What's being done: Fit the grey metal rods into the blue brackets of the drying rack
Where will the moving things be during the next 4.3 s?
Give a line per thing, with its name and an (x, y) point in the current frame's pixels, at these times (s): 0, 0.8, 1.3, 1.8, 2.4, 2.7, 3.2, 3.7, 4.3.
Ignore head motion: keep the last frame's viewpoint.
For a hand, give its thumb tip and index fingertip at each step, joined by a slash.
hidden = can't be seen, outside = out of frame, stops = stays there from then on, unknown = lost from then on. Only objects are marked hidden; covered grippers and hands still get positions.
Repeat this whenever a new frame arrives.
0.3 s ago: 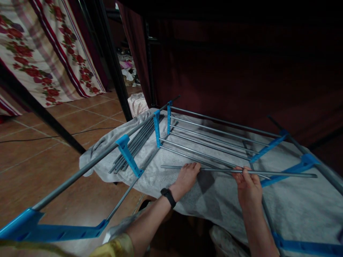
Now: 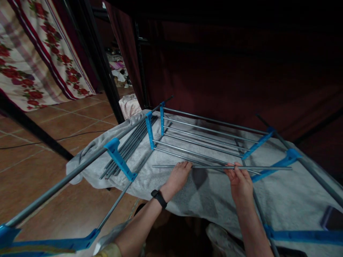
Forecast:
grey metal rod: (219, 168) (203, 164) (201, 164) (202, 165) (203, 161) (206, 159) (205, 152) (206, 150) (206, 146)
left hand: (187, 170)/(191, 169) (186, 166)/(186, 167) (186, 167)/(187, 167) (187, 166)/(187, 166) (186, 163)/(188, 161) (187, 160)/(189, 157) (179, 151)/(184, 145) (158, 136)/(158, 141) (162, 132)/(151, 130)
right hand: (236, 167)/(236, 165) (235, 164)/(233, 164) (235, 164)/(232, 164) (234, 163)/(234, 164) (234, 163)/(234, 163) (234, 163)/(235, 164) (232, 157)/(235, 161) (233, 157)/(236, 162) (234, 156)/(236, 157)

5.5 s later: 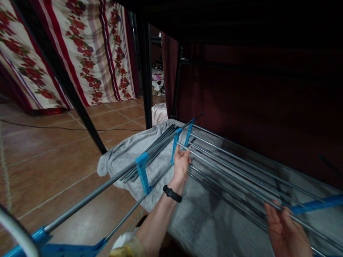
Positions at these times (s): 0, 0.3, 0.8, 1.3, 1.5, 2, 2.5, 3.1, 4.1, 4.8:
grey metal rod: (237, 182) (238, 183) (237, 184) (238, 185) (237, 185) (237, 184) (237, 184) (237, 185) (243, 187) (243, 187)
left hand: (191, 148)/(180, 142) (190, 150)/(180, 144) (190, 152)/(180, 147) (189, 153)/(179, 148) (187, 153)/(181, 150) (177, 151)/(176, 144) (177, 152)/(176, 145) (178, 154)/(175, 147) (177, 165)/(173, 157) (202, 148)/(210, 144)
right hand: (282, 210)/(284, 211) (282, 211)/(283, 212) (280, 211)/(281, 212) (280, 211)/(279, 212) (280, 211)/(279, 211) (280, 210)/(280, 214) (280, 210)/(279, 216) (277, 209)/(277, 212) (258, 212)/(257, 206) (204, 224)/(204, 210)

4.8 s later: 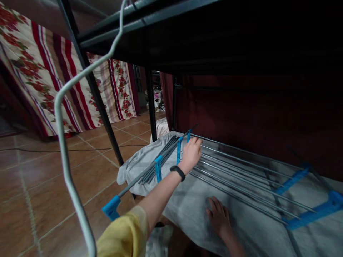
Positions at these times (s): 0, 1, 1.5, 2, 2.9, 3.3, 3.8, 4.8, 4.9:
grey metal rod: hidden hidden hidden (166, 120) (233, 219) (225, 203) (221, 196) (208, 190) (209, 191)
right hand: (209, 210)/(209, 201) (208, 209)/(208, 199) (208, 208)/(208, 199) (220, 215)/(214, 206) (262, 231)/(255, 217) (269, 222)/(269, 223) (277, 223)/(278, 224) (264, 212)/(269, 218) (265, 212)/(270, 219)

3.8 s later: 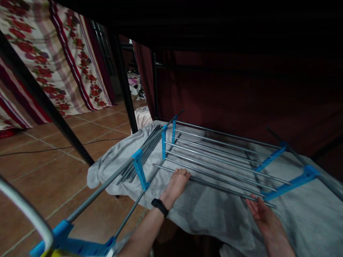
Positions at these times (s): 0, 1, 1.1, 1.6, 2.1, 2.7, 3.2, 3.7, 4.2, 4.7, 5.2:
grey metal rod: (209, 183) (197, 180) (197, 181) (202, 181) (214, 186) (214, 184) (214, 184) (214, 185) (212, 185) stops
left hand: (183, 179)/(189, 181) (185, 178)/(188, 178) (185, 178)/(187, 178) (179, 175)/(182, 176) (172, 172)/(174, 171) (168, 165)/(164, 161) (167, 163)/(165, 162) (166, 162)/(164, 164) (162, 165)/(164, 162) stops
right hand: (257, 198)/(258, 199) (248, 193)/(252, 197) (249, 192)/(253, 197) (255, 194)/(258, 201) (259, 204)/(263, 203) (261, 206)/(265, 203) (262, 205)/(263, 202) (263, 208)/(265, 204) (264, 211)/(264, 204) unknown

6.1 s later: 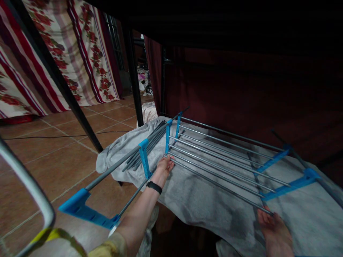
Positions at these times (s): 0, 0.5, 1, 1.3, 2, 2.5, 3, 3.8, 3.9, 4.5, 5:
grey metal rod: (215, 183) (212, 181) (216, 182) (215, 181) (214, 180) (210, 179) (210, 179) (206, 176) (203, 174) (202, 173) (209, 173)
left hand: (171, 157)/(169, 158) (174, 158)/(173, 159) (179, 162)/(177, 160) (178, 161)/(176, 161) (181, 162)/(179, 162) (178, 161)/(176, 162) (173, 160)/(172, 158) (168, 158)/(166, 156) (168, 158)/(166, 156) (182, 159)/(181, 159) (196, 158)/(193, 159)
right hand: (274, 212)/(276, 213) (264, 211)/(266, 206) (251, 200)/(253, 199) (248, 197)/(250, 197) (244, 194)/(245, 195) (251, 198)/(252, 198) (258, 202)/(260, 201) (266, 199)/(269, 200) (265, 197)/(268, 199) (258, 206)/(266, 207) (260, 212)/(265, 212)

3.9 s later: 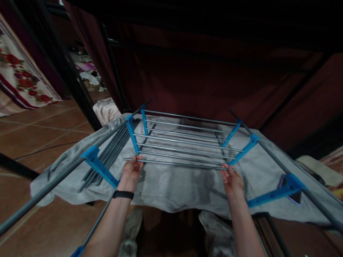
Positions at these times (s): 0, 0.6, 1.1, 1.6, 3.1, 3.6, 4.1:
grey metal rod: (177, 164) (176, 164) (183, 161) (178, 155) (163, 133) (170, 130) (186, 120)
left hand: (138, 160)/(135, 158) (153, 156)/(152, 156) (165, 152)/(163, 153) (169, 148)/(165, 145) (175, 154)/(173, 148) (177, 159)/(176, 151) (179, 165)/(181, 161)
right hand: (228, 167)/(230, 167) (225, 175)/(230, 174) (227, 179)/(230, 178) (220, 177)/(221, 176) (182, 181)/(180, 179) (181, 182)/(177, 179) (186, 178)/(182, 176)

